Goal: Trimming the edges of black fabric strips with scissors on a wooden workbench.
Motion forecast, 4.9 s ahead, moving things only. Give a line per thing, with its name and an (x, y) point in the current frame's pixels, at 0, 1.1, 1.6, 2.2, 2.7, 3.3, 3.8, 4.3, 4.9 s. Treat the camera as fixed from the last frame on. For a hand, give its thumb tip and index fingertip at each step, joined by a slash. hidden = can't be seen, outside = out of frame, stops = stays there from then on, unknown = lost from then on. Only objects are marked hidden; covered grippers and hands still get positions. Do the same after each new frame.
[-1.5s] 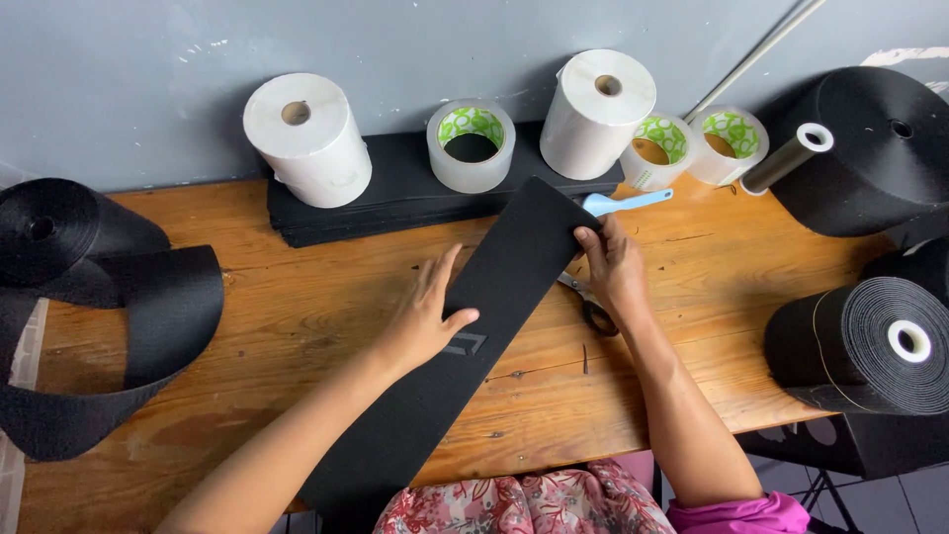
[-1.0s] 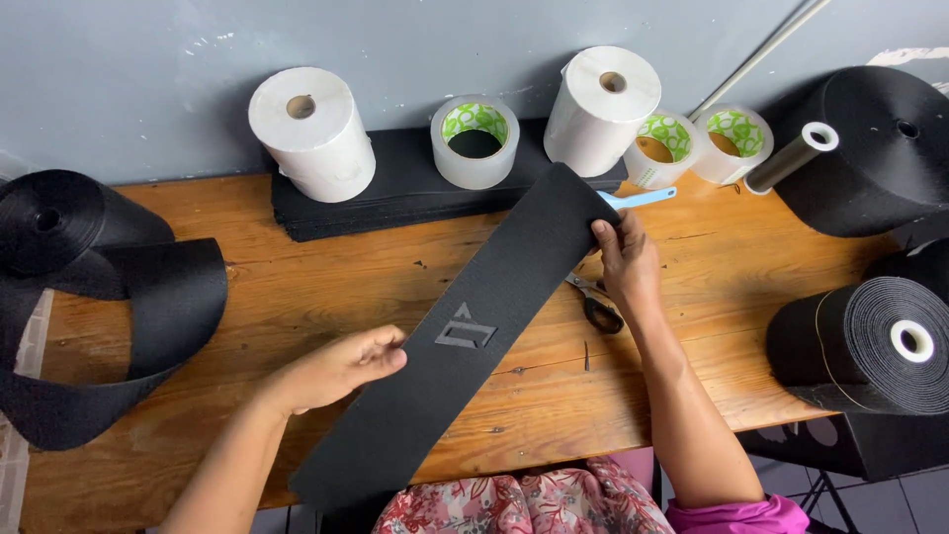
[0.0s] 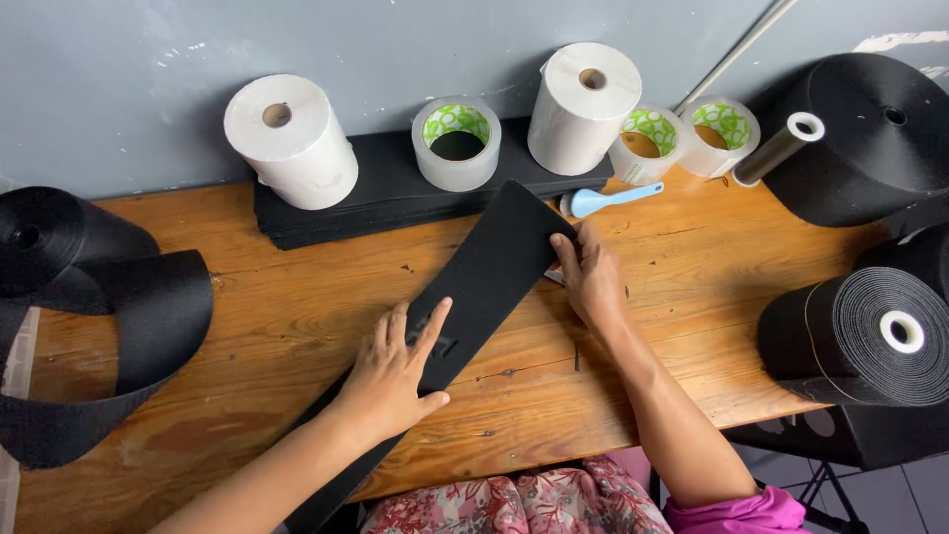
black fabric strip with logo cutout: (440, 335) (437, 332) (434, 344) (439, 351) (452, 317) (484, 287) (460, 300) (425, 355) (443, 363)
left hand: (445, 397)/(442, 302) (427, 429)/(416, 328) (438, 422)/(420, 315) (549, 239)/(558, 213) (409, 325)/(413, 254) (371, 425)/(319, 329) (342, 443)/(311, 351) (343, 397)/(314, 304) (562, 236)/(547, 229)
right hand: (557, 237)/(563, 248) (569, 239)/(585, 256) (562, 242)/(575, 259) (553, 249)/(564, 256) (594, 224)/(598, 241) (646, 214)/(657, 237) (612, 224)/(622, 241) (553, 250)/(571, 269) (546, 255)/(560, 258)

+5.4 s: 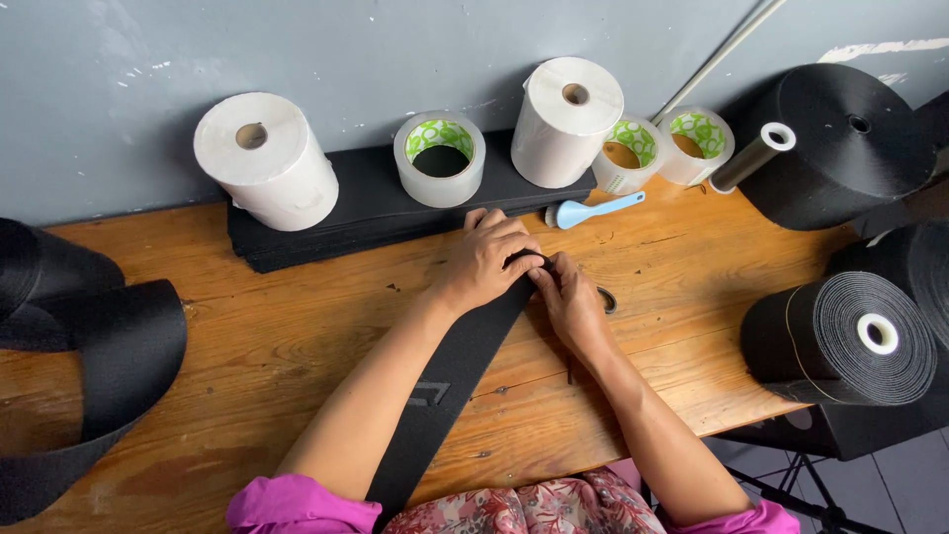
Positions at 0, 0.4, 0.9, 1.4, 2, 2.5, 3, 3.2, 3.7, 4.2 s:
black-handled scissors: (603, 300) (603, 300) (559, 301) (580, 284) (575, 300) (564, 298) stops
right hand: (534, 271)/(545, 276) (564, 283)/(571, 265) (575, 334)/(591, 304) (591, 318)/(611, 308) (563, 345)/(566, 335) (555, 342)/(571, 337) (552, 344)/(569, 338) (552, 345)/(568, 338) (558, 343)/(576, 339) (559, 346)/(579, 340)

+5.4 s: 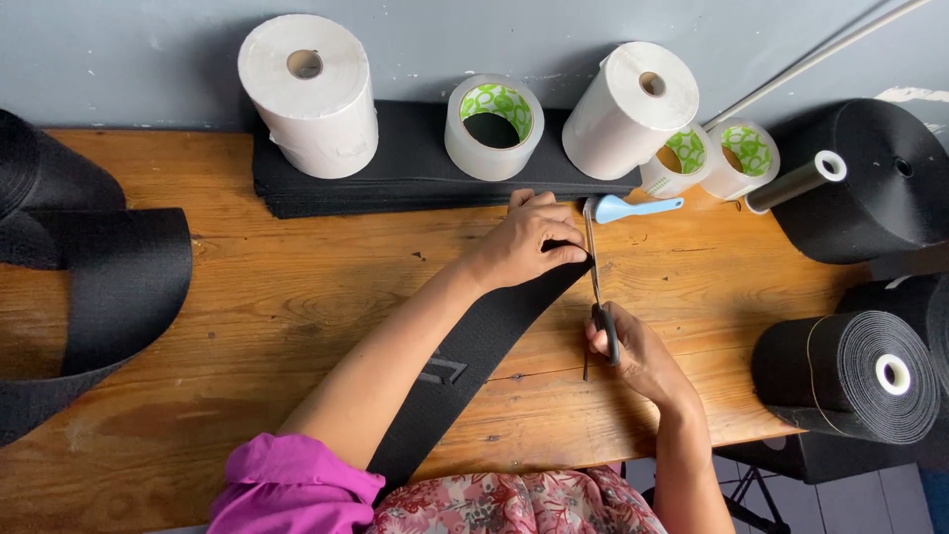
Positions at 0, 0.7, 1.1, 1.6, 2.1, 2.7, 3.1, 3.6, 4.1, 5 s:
black fabric strip with logo cutout: (446, 369) (448, 369) (449, 368) (451, 369) (452, 368) (454, 368) (454, 368) (454, 369) (458, 370) (419, 371)
black-handled scissors: (598, 294) (599, 296) (623, 290) (609, 285) (600, 288) (612, 276) (602, 292) (599, 291) (640, 277) (637, 268)
left hand: (588, 256)/(585, 250) (589, 256)/(586, 251) (590, 257)/(585, 252) (592, 258)/(587, 252) (593, 259)/(591, 252) (590, 258)/(593, 250) (591, 254)/(595, 248) (594, 253)/(596, 249) (599, 260)/(601, 253) (564, 241)/(557, 240)
right hand: (589, 336)/(590, 336) (584, 333)/(591, 342) (603, 324)/(607, 331) (607, 325)/(634, 323) (601, 318)/(617, 314) (597, 307)/(598, 311) (572, 338)/(599, 323) (564, 334)/(608, 318) (605, 301)/(609, 300) (594, 293)/(596, 296)

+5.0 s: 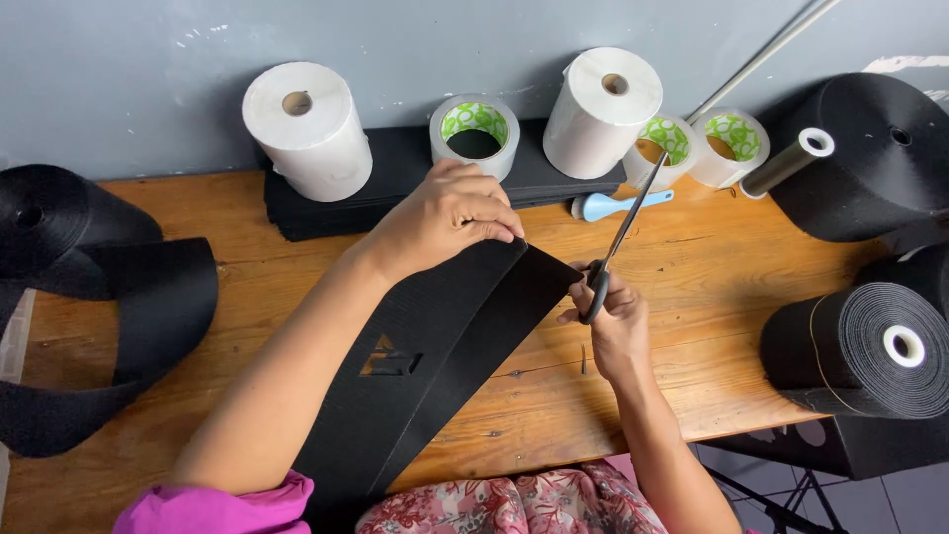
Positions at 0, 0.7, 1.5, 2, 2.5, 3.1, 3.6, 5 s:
black fabric strip with logo cutout: (394, 360) (334, 349) stops
plain black fabric strip: (467, 371) (461, 378) (439, 377) (443, 399) (443, 404) stops
black-handled scissors: (609, 258) (678, 244) (583, 259) (585, 289) (576, 286) stops
left hand: (521, 234)/(516, 234) (582, 266)/(587, 172) (516, 229)/(510, 225) (523, 249)/(514, 244) (522, 253)/(508, 252) (517, 256)/(501, 254) stops
right hand: (570, 285)/(574, 289) (627, 274)/(636, 273) (568, 312)/(558, 295) (594, 360)/(558, 335) (580, 356)/(552, 337) (576, 354)/(556, 332) stops

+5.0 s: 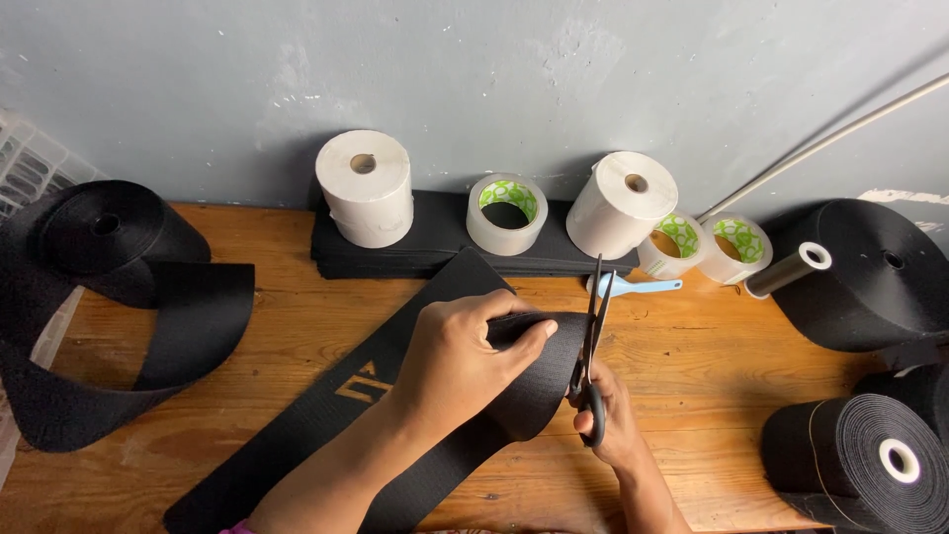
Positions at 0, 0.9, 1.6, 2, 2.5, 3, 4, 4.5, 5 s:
right hand: (584, 418)/(561, 392) (588, 424)/(569, 397) (590, 425)/(575, 401) stops

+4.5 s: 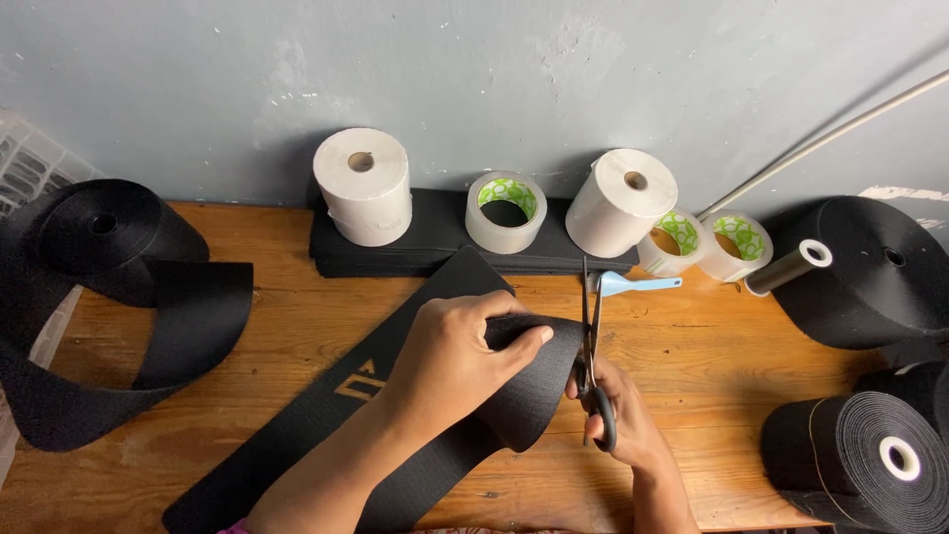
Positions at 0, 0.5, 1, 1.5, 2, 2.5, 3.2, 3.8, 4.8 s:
plain black fabric strip: (454, 452) (454, 451) (451, 451) (443, 451) (439, 450) (434, 449) (436, 440) (455, 433) (473, 423)
black-handled scissors: (590, 356) (590, 355) (588, 355) (583, 358) (577, 366) (573, 372) (648, 345) (649, 329) (673, 322)
left hand: (544, 331)/(526, 323) (544, 330)/(525, 322) (540, 330)/(523, 324) (532, 333)/(512, 329) (527, 337)/(497, 335) (520, 336)/(478, 342) (527, 350)/(505, 315) (566, 350)/(549, 323) (554, 306)/(546, 334)
right hand: (597, 427)/(576, 401) (598, 427)/(577, 401) (595, 426)/(577, 402) (595, 427)/(584, 406) (591, 431)/(589, 413) (584, 435)/(593, 418) (624, 393)/(613, 386) (596, 351)/(597, 368) (626, 334)/(627, 345)

